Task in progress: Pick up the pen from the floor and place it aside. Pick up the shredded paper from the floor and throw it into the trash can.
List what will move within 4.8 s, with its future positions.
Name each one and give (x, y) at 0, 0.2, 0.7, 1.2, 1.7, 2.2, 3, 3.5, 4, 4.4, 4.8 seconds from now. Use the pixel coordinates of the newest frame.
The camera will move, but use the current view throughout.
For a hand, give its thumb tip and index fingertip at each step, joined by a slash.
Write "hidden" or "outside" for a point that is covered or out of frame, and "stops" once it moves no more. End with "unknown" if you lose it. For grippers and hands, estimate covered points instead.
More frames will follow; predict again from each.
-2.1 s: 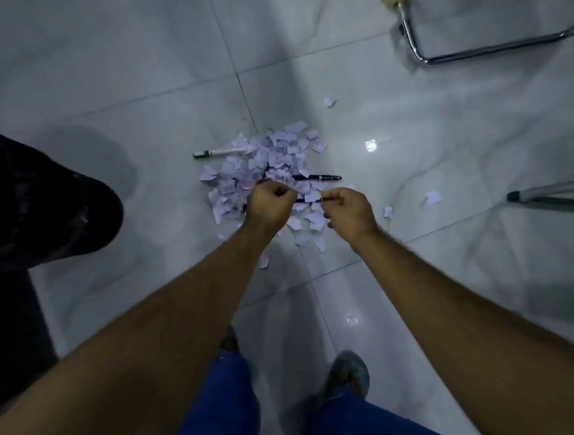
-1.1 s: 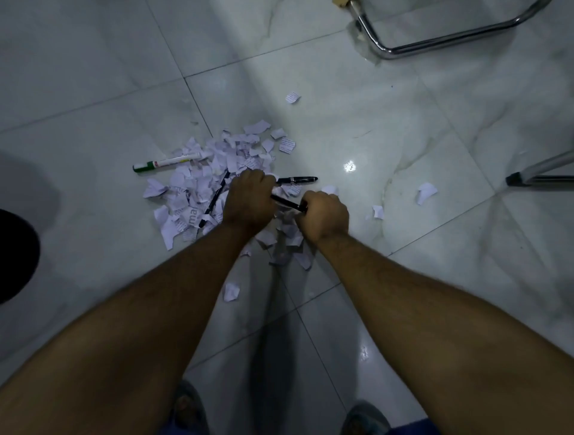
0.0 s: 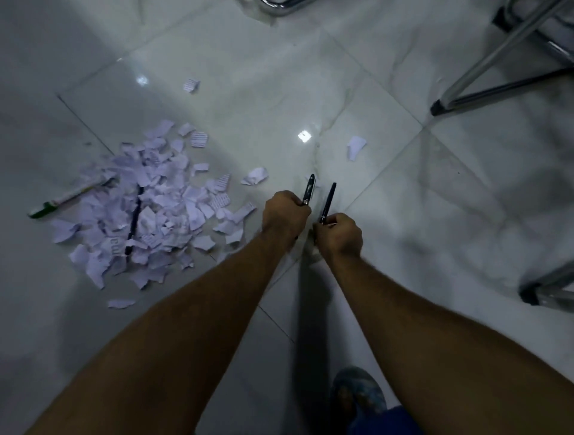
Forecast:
black pen: (307, 195) (310, 202) (313, 208) stops
slim dark blue pen: (135, 222) (135, 222) (135, 222) (131, 219) (121, 212) (173, 215) (327, 212) stops
white marker with green cap: (70, 196) (70, 196) (70, 196) (62, 198) (70, 218) (130, 191) (313, 217) (344, 236) stops
left hand: (308, 207)/(304, 210) (311, 211)/(304, 212) (206, 176)/(211, 181) (81, 212)/(77, 202) (74, 204)/(74, 200) (147, 196)/(132, 200) (318, 213)/(310, 209) (254, 200)/(257, 204) (110, 258)/(116, 258) (63, 288)/(66, 287) outside
right hand: (318, 222)/(323, 223) (313, 225)/(322, 226) (225, 183)/(228, 185) (125, 220)/(143, 217) (110, 217)/(135, 218) (164, 222)/(177, 205) (321, 218)/(329, 213) (271, 199)/(270, 195) (125, 248)/(126, 241) (91, 266)/(92, 262) outside

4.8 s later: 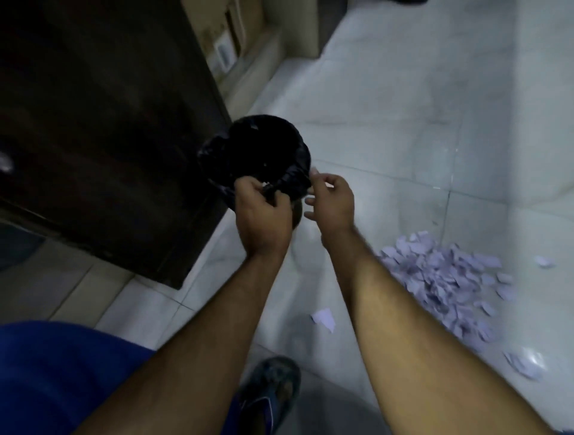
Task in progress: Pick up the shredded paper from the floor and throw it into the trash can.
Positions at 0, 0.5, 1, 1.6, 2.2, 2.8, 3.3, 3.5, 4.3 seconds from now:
trash can with black liner: (257, 166) (268, 170) (330, 174) (326, 170) stops
pile of torn paper scraps: (444, 283) (444, 283) (444, 283) (444, 283) (434, 279) (435, 286) (416, 305) (411, 304) (458, 208)
left hand: (278, 192)/(262, 187) (270, 197)/(259, 194) (332, 208)/(315, 195) (415, 275)/(415, 271) (430, 279)/(424, 254) (442, 287)/(436, 285) (411, 316)/(420, 281) (402, 309)/(419, 287) (436, 204)/(437, 214)
right hand: (310, 170)/(313, 182) (294, 181)/(305, 174) (361, 192)/(365, 191) (431, 276)/(427, 277) (431, 288)/(447, 283) (416, 297)/(429, 285) (401, 306)/(431, 294) (409, 307)/(424, 293) (461, 216)/(457, 225)

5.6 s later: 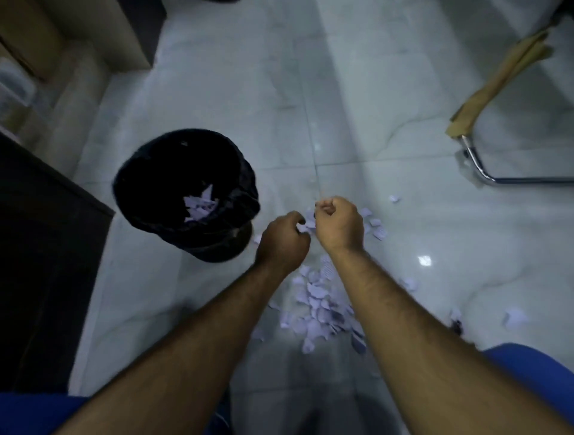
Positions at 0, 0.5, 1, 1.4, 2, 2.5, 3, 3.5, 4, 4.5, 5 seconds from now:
pile of torn paper scraps: (321, 291) (338, 310) (339, 294) (340, 269) (336, 282) (316, 219) (212, 141) (340, 237) stops
left hand: (304, 233)/(303, 222) (328, 336)/(321, 303) (337, 317)/(324, 286) (338, 289)/(331, 261) (337, 279)/(334, 277) (306, 232)/(310, 237) (204, 143)/(201, 147) (203, 178)/(212, 167) (278, 301)/(278, 288) (306, 307)/(305, 289) (341, 307)/(344, 295)
right hand: (321, 209)/(317, 208) (346, 331)/(364, 314) (338, 318)/(363, 288) (344, 286)/(361, 260) (344, 282)/(341, 285) (331, 228)/(326, 236) (209, 143)/(213, 159) (233, 164)/(226, 156) (302, 302)/(300, 294) (319, 324)/(322, 306) (346, 310)/(350, 306)

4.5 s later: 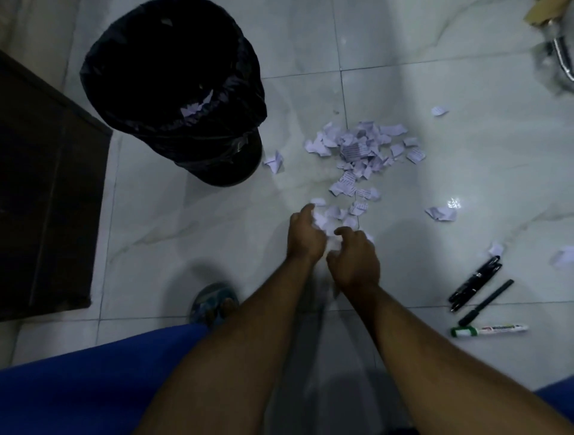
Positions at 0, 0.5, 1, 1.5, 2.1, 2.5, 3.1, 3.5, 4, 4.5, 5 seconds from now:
left hand: (320, 233)/(319, 214) (359, 234)/(363, 222) (404, 302)/(397, 291) (419, 253)/(421, 244) (475, 249)/(481, 235) (474, 237)/(486, 221) (460, 239)/(479, 222) (456, 248)/(477, 236) (444, 219)/(443, 212) (392, 206)/(392, 154) (394, 204)/(393, 151)
right hand: (333, 251)/(338, 234) (365, 238)/(370, 234) (424, 272)/(420, 270) (459, 218)/(450, 214) (535, 255)/(553, 250) (505, 244)/(516, 226) (506, 229)/(530, 215) (505, 227)/(512, 213) (449, 214)/(452, 199) (425, 143)/(458, 121) (403, 140)/(402, 126)

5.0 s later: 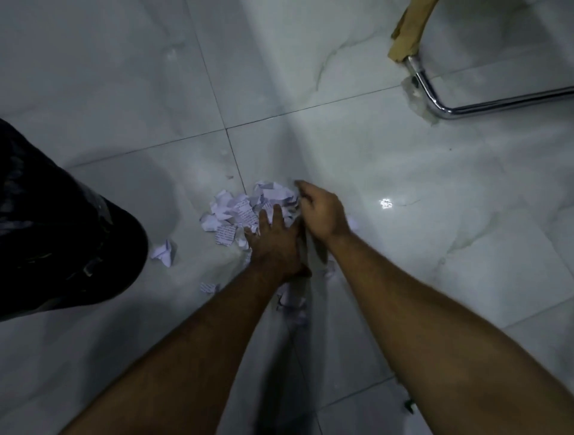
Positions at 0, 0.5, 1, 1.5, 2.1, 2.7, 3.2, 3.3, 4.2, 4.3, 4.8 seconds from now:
pile of torn paper scraps: (260, 215) (268, 239) (270, 241) (258, 254) (279, 269) (286, 263) (288, 267) (290, 264) outside outside (176, 406)
left hand: (313, 271)/(298, 211) (251, 203)/(233, 184) (261, 206)/(261, 196) (223, 237)/(205, 235) (262, 255)/(247, 230) (281, 308)/(267, 252) (288, 285)/(282, 278) (281, 278)/(279, 278) outside outside outside
right hand: (303, 199)/(300, 182) (267, 207)/(287, 179) (267, 207)/(289, 181) (248, 216)/(264, 180) (294, 228)/(300, 213) (290, 305)/(303, 250) (297, 285)/(296, 282) (296, 280)/(297, 280) outside outside outside

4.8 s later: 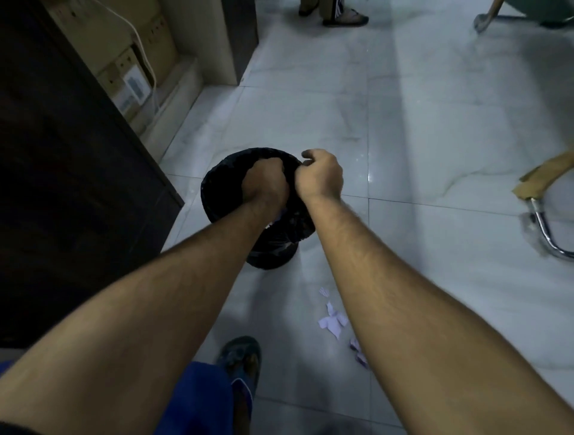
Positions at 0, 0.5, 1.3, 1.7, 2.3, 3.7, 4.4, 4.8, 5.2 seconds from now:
pile of torn paper scraps: (339, 327) (339, 327) (391, 323) (390, 325) (394, 314) (384, 312) (383, 319) (391, 305) (398, 236)
left hand: (276, 176)/(280, 177) (388, 291)/(386, 279) (383, 375)/(384, 367) (390, 377)/(392, 379) (384, 358)/(390, 349) (370, 331)/(373, 295) (379, 323)/(377, 315) (373, 304)/(371, 304) (371, 229)/(371, 229)
right hand: (307, 169)/(303, 154) (397, 297)/(396, 288) (419, 378)/(413, 368) (425, 391)/(422, 388) (424, 351)/(449, 344) (361, 333)/(388, 301) (381, 329)/(378, 327) (388, 308)/(383, 313) (383, 225)/(391, 246)

